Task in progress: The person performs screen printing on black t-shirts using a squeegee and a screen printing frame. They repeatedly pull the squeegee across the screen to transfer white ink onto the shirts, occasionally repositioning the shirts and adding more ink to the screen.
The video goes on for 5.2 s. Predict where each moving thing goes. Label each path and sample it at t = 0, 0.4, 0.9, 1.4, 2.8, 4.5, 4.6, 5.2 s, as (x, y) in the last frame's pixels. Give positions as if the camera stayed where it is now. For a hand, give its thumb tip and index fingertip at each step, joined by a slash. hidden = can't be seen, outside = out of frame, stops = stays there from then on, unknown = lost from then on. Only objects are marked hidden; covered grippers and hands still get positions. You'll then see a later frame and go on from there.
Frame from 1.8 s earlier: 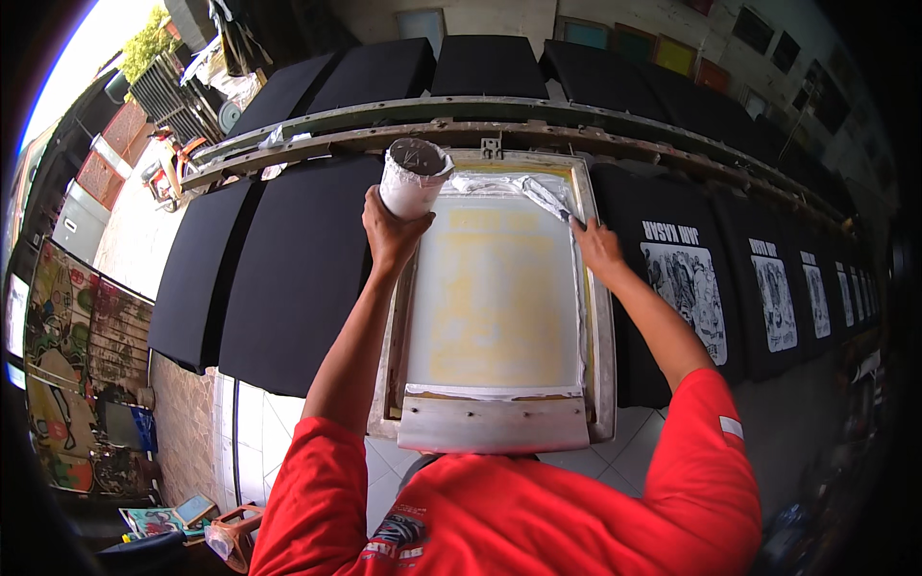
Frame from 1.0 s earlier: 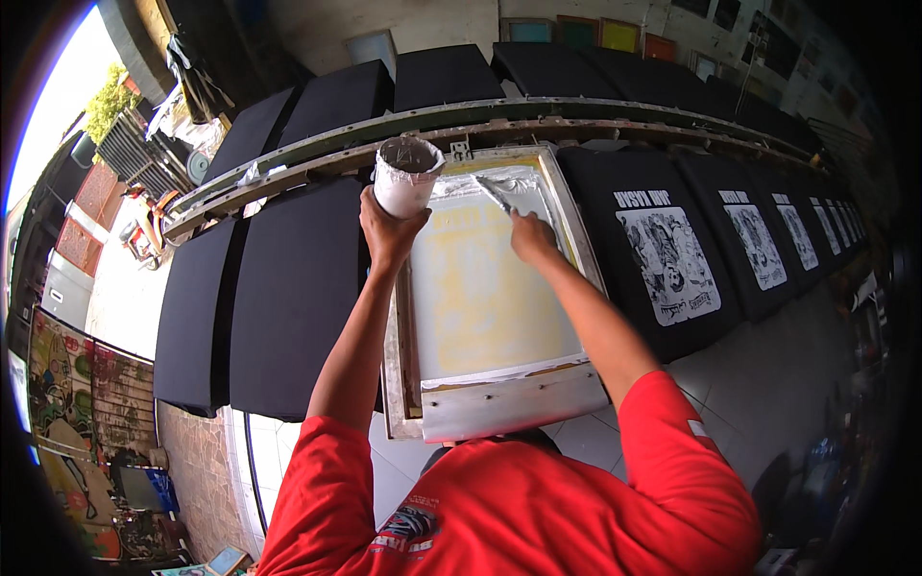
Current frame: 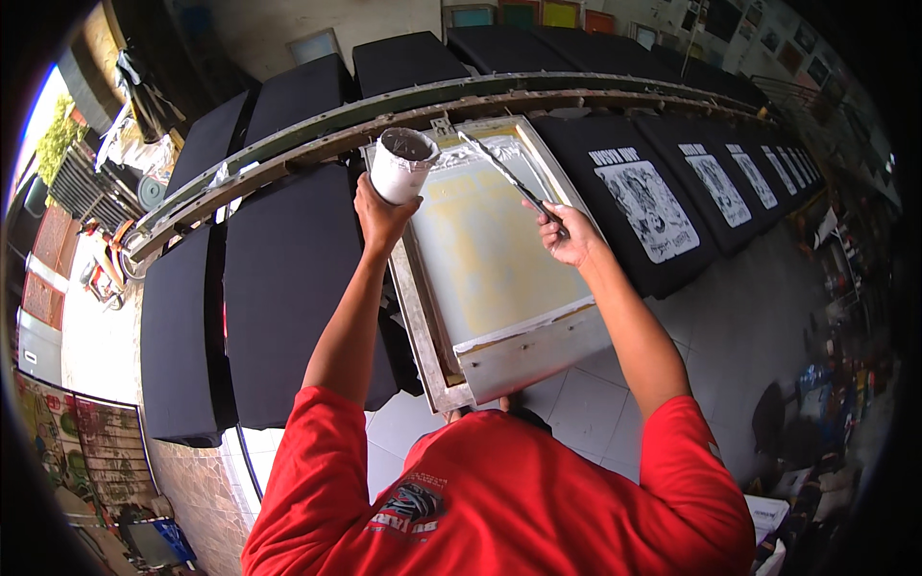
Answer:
white plastic ink cup: (402, 164) (436, 193) (471, 206) (504, 233) (793, 315) (845, 267) (845, 267) (850, 257)
black-handled ink spatula: (513, 180) (570, 239) (620, 257) (604, 187) (834, 306) (861, 266) (861, 265) (863, 257)
left hand: (416, 202)/(377, 175) (439, 231)/(401, 191) (484, 248)/(451, 200) (514, 262)/(494, 217) (776, 332)/(774, 311) (836, 280)/(834, 268) (837, 279)/(834, 268) (844, 267)/(841, 258)
right hand: (545, 204)/(527, 204) (596, 246)/(579, 242) (579, 214)/(581, 208) (572, 193)/(577, 112) (718, 445)/(715, 449) (798, 375)/(795, 382) (803, 372)/(800, 379) (828, 335)/(826, 339)

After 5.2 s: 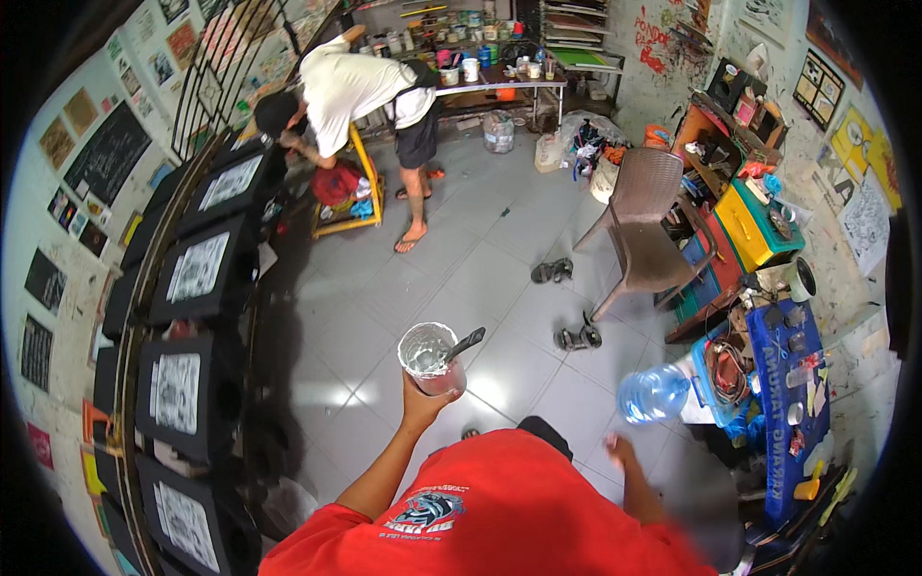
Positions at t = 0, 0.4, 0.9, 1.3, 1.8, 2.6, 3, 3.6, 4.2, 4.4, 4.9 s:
white plastic ink cup: (432, 359) (479, 184) (491, 104) (496, 73) (500, 68) (493, 82) (502, 67) hidden hidden hidden hidden
black-handled ink spatula: (461, 346) (507, 133) (506, 71) (511, 48) (514, 46) (501, 55) (500, 56) hidden hidden hidden hidden
left hand: (462, 392)/(429, 357) (494, 224)/(466, 206) (502, 131)/(483, 120) (504, 94)/(489, 85) (507, 85)/(493, 79) (499, 96)/(493, 93) (531, 86)/(537, 96) (623, 86)/(630, 107) (591, 117)/(594, 136) (587, 141)/(583, 162) (569, 179)/(558, 210)
right hand: (613, 442)/(613, 445) (611, 407)/(620, 412) (583, 159)/(585, 160) (594, 248)/(600, 255) (604, 101)/(605, 104) (567, 109)/(572, 115) (577, 90)/(581, 98) (635, 106)/(643, 118) (598, 167)/(604, 185) (584, 176)/(582, 194) (563, 215)/(566, 240)

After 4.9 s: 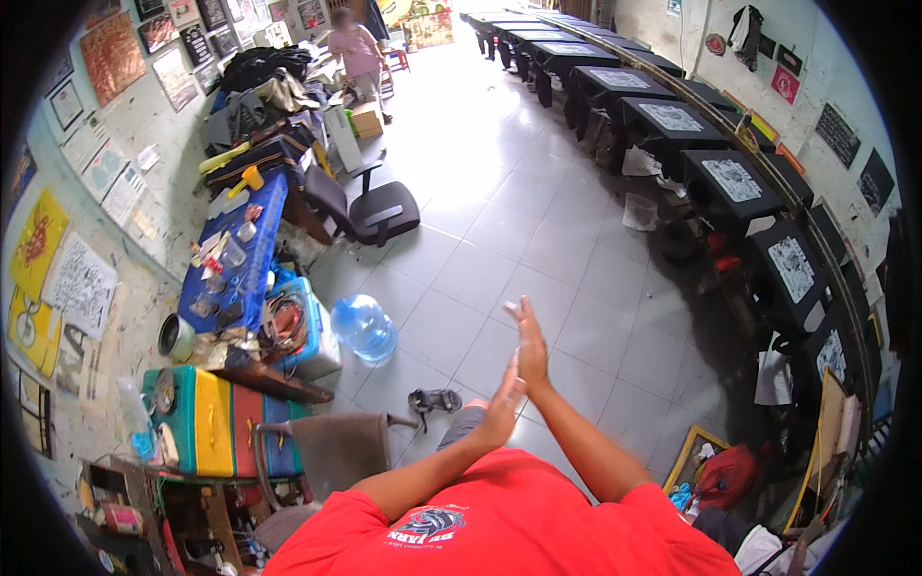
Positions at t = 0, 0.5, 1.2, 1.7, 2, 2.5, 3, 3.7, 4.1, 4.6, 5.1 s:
left hand: (509, 372)/(518, 348) (504, 219)/(513, 210) (464, 135)/(476, 150) (422, 94)/(430, 102) (432, 94)/(433, 96) (420, 67)/(426, 69) (418, 48)/(424, 57) (421, 27)/(421, 35) (424, 29)/(427, 35) (442, 28)/(441, 28) (451, 24)/(451, 24)
right hand: (515, 324)/(508, 304) (515, 189)/(509, 188) (477, 149)/(470, 160) (482, 88)/(476, 93) (459, 87)/(458, 89) (465, 61)/(454, 60) (448, 45)/(445, 47) (454, 32)/(452, 34) (454, 28)/(450, 32) (451, 27)/(451, 28) (467, 18)/(469, 18)

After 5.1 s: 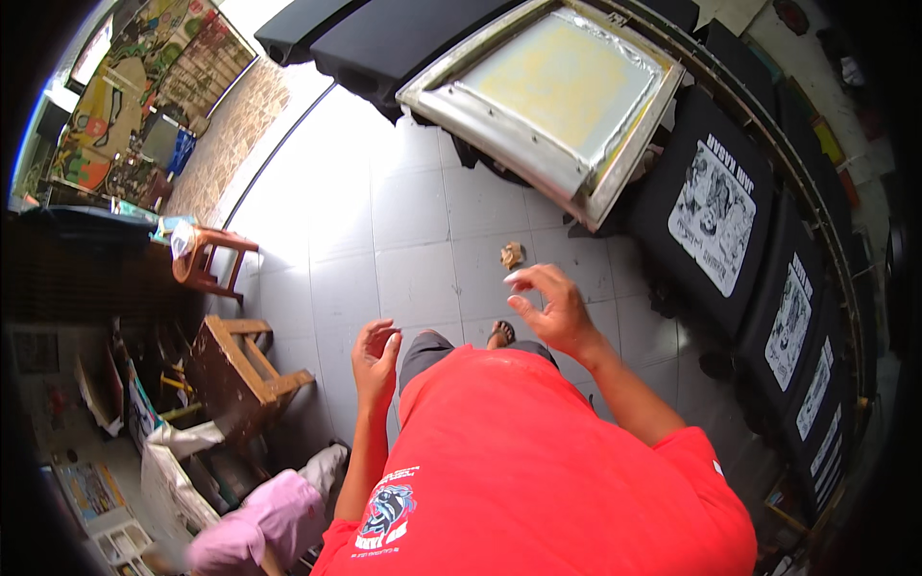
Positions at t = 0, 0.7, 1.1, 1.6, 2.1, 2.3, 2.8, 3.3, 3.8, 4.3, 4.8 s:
metal squeegee: (500, 138) (500, 86) (517, 68) (525, 78) (609, 5) (614, 10) (604, 22) (520, 87) (532, 66) (529, 81) (588, 34)
left hand: (398, 333)/(394, 324) (447, 101)/(459, 77) (470, 81)/(477, 67) (464, 89)/(468, 85) (559, 5)/(571, 3) (567, 5)/(582, 7) (556, 17)/(574, 24) (456, 95)/(462, 90) (468, 80)/(473, 76) (459, 93)/(474, 87) (536, 42)/(543, 38)
right hand: (516, 300)/(514, 282) (585, 176)/(593, 156) (592, 158)/(603, 141) (587, 173)/(589, 157) (655, 57)/(659, 52) (655, 57)/(660, 53) (649, 74)/(654, 67) (582, 180)/(586, 162) (593, 159)/(595, 142) (583, 163)/(584, 149) (635, 103)/(636, 88)

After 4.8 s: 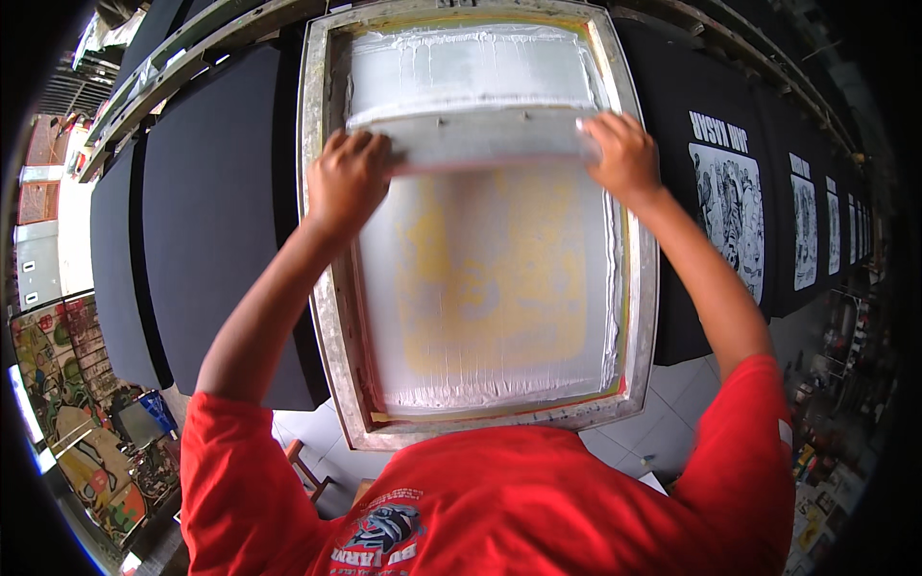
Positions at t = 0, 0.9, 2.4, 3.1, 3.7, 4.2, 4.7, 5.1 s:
metal squeegee: (487, 138) (496, 432) (487, 165) (507, 337) (494, 382) (483, 142) (473, 17) (515, 315)
left hand: (379, 161)/(383, 147) (393, 442)/(400, 434) (381, 186)/(385, 168) (381, 353)/(369, 335) (398, 399)/(403, 385) (378, 167)/(382, 149) (351, 50)/(353, 27) (381, 343)/(379, 329)
right hand: (590, 152)/(583, 127) (598, 421)/(593, 410) (596, 173)/(591, 148) (624, 324)/(628, 307) (600, 368)/(592, 357) (592, 151)/(583, 125) (578, 40)/(583, 16) (636, 307)/(639, 290)

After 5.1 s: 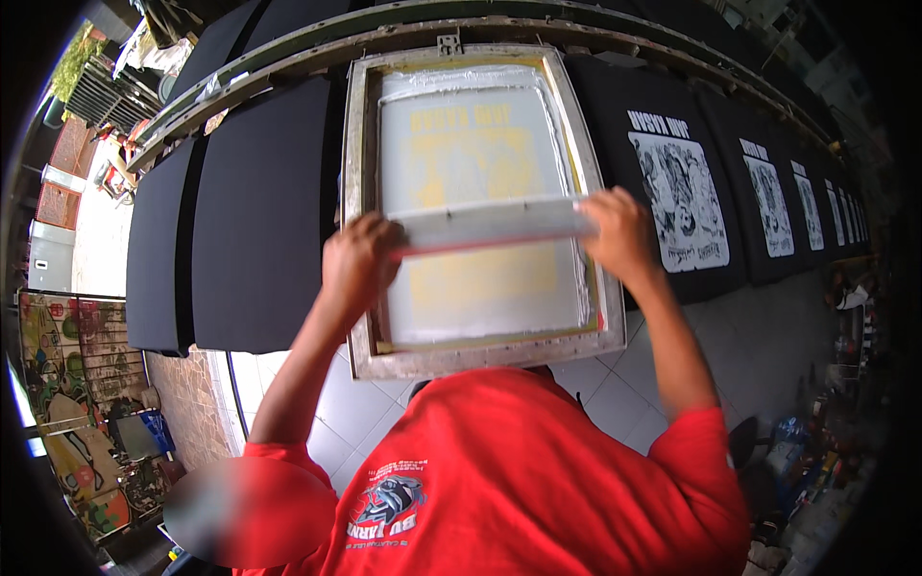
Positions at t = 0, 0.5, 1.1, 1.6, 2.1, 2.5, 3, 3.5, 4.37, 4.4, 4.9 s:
metal squeegee: (490, 225) (492, 338) (486, 325) (483, 340) (307, 368) (274, 348) (273, 349) (279, 351) (260, 354) (259, 355) (243, 352)
screen printing frame: (480, 202) (480, 202) (473, 199) (465, 204) (278, 240) (255, 239) (260, 235) (270, 238) (258, 248) (258, 248) (241, 251)
left hand: (393, 253)/(394, 236) (427, 362)/(421, 345) (343, 312)/(354, 321) (327, 323)/(340, 329) (210, 352)/(225, 356) (194, 331)/(208, 339) (195, 327)/(205, 340) (200, 326)/(211, 337) (192, 335)/(204, 326) (193, 335)/(204, 326) (184, 340)/(184, 327)
right hand: (586, 226)/(581, 207) (566, 339)/(570, 321) (612, 285)/(607, 291) (624, 291)/(620, 305) (422, 320)/(438, 336) (373, 313)/(389, 332) (379, 317)/(390, 331) (379, 315)/(391, 326) (317, 377)/(305, 354) (315, 376)/(304, 352) (295, 369)/(290, 341)

